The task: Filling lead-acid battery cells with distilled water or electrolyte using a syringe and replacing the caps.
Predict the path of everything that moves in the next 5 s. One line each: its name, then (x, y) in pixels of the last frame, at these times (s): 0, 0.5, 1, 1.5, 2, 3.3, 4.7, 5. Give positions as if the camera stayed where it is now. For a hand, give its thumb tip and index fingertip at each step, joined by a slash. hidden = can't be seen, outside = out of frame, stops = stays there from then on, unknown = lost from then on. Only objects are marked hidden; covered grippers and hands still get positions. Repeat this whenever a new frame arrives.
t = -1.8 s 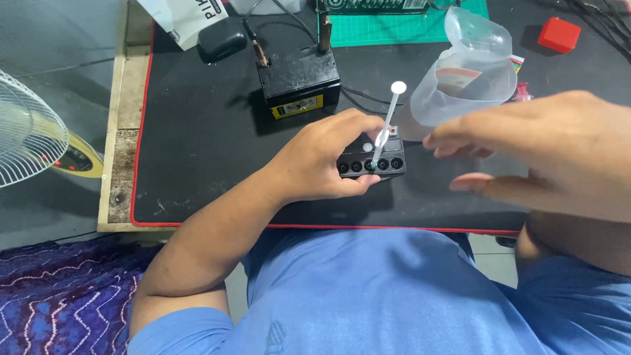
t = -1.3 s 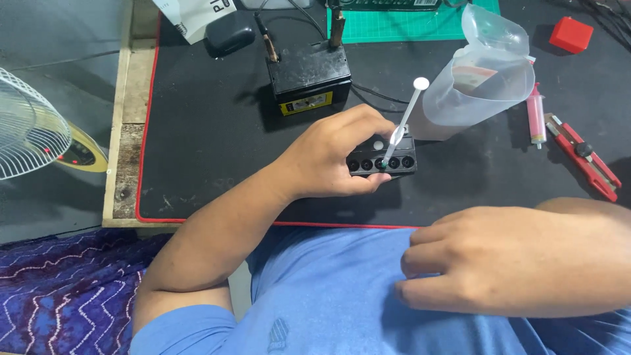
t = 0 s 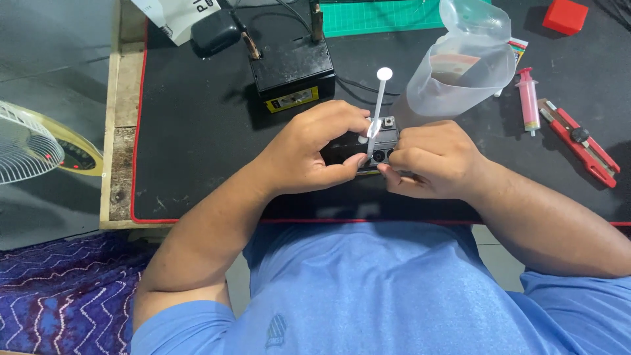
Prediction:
left hand: (367, 157)/(377, 137) (366, 159)/(373, 144) (368, 162)/(373, 148) (369, 165)/(373, 150) (369, 160)/(369, 156) stops
right hand: (379, 160)/(391, 169) (378, 159)/(391, 167) (379, 160)/(392, 166) (377, 164)/(394, 163) (385, 174)/(396, 174) stops

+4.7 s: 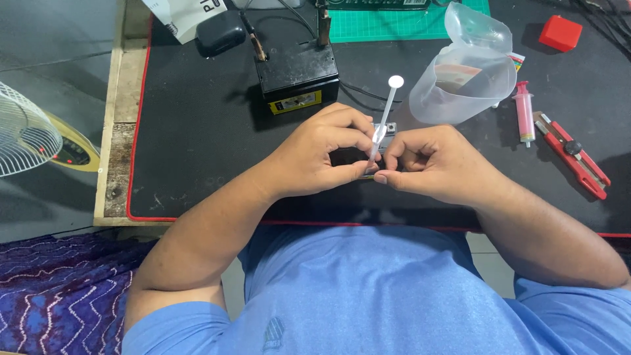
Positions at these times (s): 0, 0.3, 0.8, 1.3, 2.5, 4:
thin clear syringe with white plunger: (382, 128) (381, 128) (381, 129) (380, 129) (379, 130) (437, 137)
left hand: (370, 165)/(371, 162) (372, 165)/(373, 162) (371, 166)/(372, 162) (371, 175)/(379, 154) (334, 187)/(350, 126) (350, 189)/(357, 121)
right hand: (382, 179)/(389, 178) (382, 181)/(388, 178) (382, 180)/(390, 178) (380, 180)/(390, 177) (383, 177)/(376, 124) (379, 186)/(378, 129)

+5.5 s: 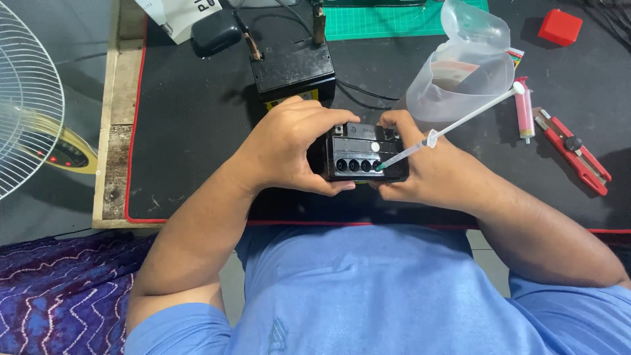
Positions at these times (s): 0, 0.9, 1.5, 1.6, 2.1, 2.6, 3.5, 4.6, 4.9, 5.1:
black battery with six open cell holes: (366, 153) (363, 153) (363, 156) (362, 157) (358, 155) (358, 155) (355, 162) stops
thin clear syringe with white plunger: (438, 135) (428, 134) (362, 139) (354, 145) (342, 174) (341, 174) (431, 146) (439, 158) stops
left hand: (351, 188)/(357, 120) (346, 188)/(353, 121) (343, 190)/(361, 125) (342, 187)/(361, 124) (337, 172)/(359, 119) (337, 174)/(358, 121) (343, 201)/(348, 126) (351, 205)/(358, 136) stops
right hand: (378, 184)/(379, 123) (373, 185)/(370, 124) (386, 190)/(384, 133) (387, 190)/(386, 133) (380, 181)/(382, 125) (380, 181)/(381, 126) (363, 203)/(371, 142) (364, 204)/(368, 149) stops

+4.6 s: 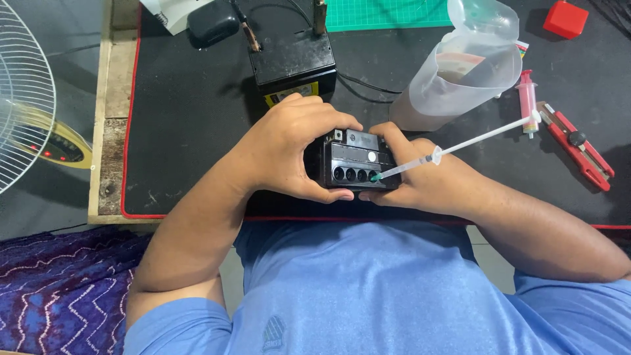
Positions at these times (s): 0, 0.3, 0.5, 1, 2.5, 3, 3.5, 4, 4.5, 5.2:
right hand: (365, 200)/(370, 144) (365, 200)/(370, 144) (364, 200)/(369, 144) (364, 200)/(369, 144) (363, 208)/(370, 142) (399, 187)/(419, 146) (425, 177)/(541, 108) (426, 161)/(523, 97) (420, 164)/(526, 98) (420, 166)/(537, 114)

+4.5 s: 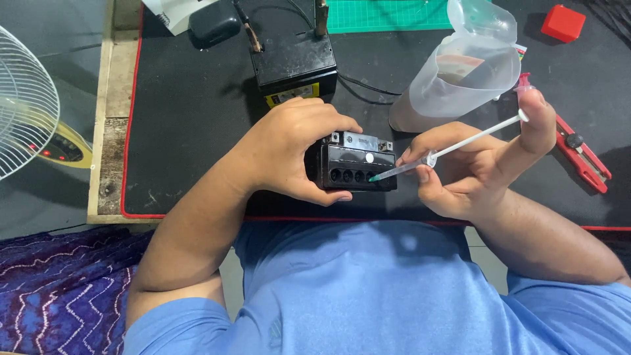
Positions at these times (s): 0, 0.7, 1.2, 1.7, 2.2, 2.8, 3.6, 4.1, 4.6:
thin clear syringe with white plunger: (439, 154) (437, 155) (435, 154) (433, 156) (431, 157) (421, 154) (389, 142) (371, 136) (370, 135)
left hand: (351, 200)/(360, 133) (350, 200)/(359, 133) (350, 199)/(358, 134) (349, 199)/(359, 134) (350, 199)/(358, 134) (341, 198)/(354, 135) (330, 191)/(349, 129) (332, 194)/(350, 122) (358, 174)/(365, 136)
right hand: (420, 165)/(524, 100) (420, 167)/(536, 115) (422, 164)/(525, 108) (424, 162)/(516, 110) (421, 164)/(500, 126) (424, 169)/(548, 111) (374, 194)/(379, 113) (381, 194)/(382, 126) (416, 188)/(438, 175)

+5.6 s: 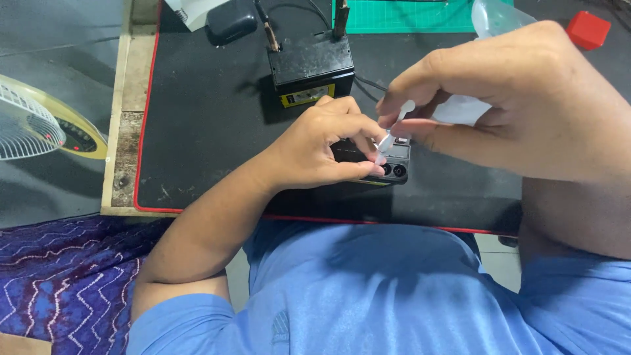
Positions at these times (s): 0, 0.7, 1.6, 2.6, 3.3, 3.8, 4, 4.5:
left hand: (379, 169)/(384, 147) (378, 167)/(376, 152) (378, 168)/(377, 155) (383, 174)/(373, 164) stops
right hand: (400, 120)/(390, 117) (396, 108)/(420, 83) (401, 107)/(418, 98) (402, 117)/(415, 105) (400, 99)/(419, 90) (404, 108)/(422, 96) (398, 107)/(411, 91) (399, 113)/(416, 98)

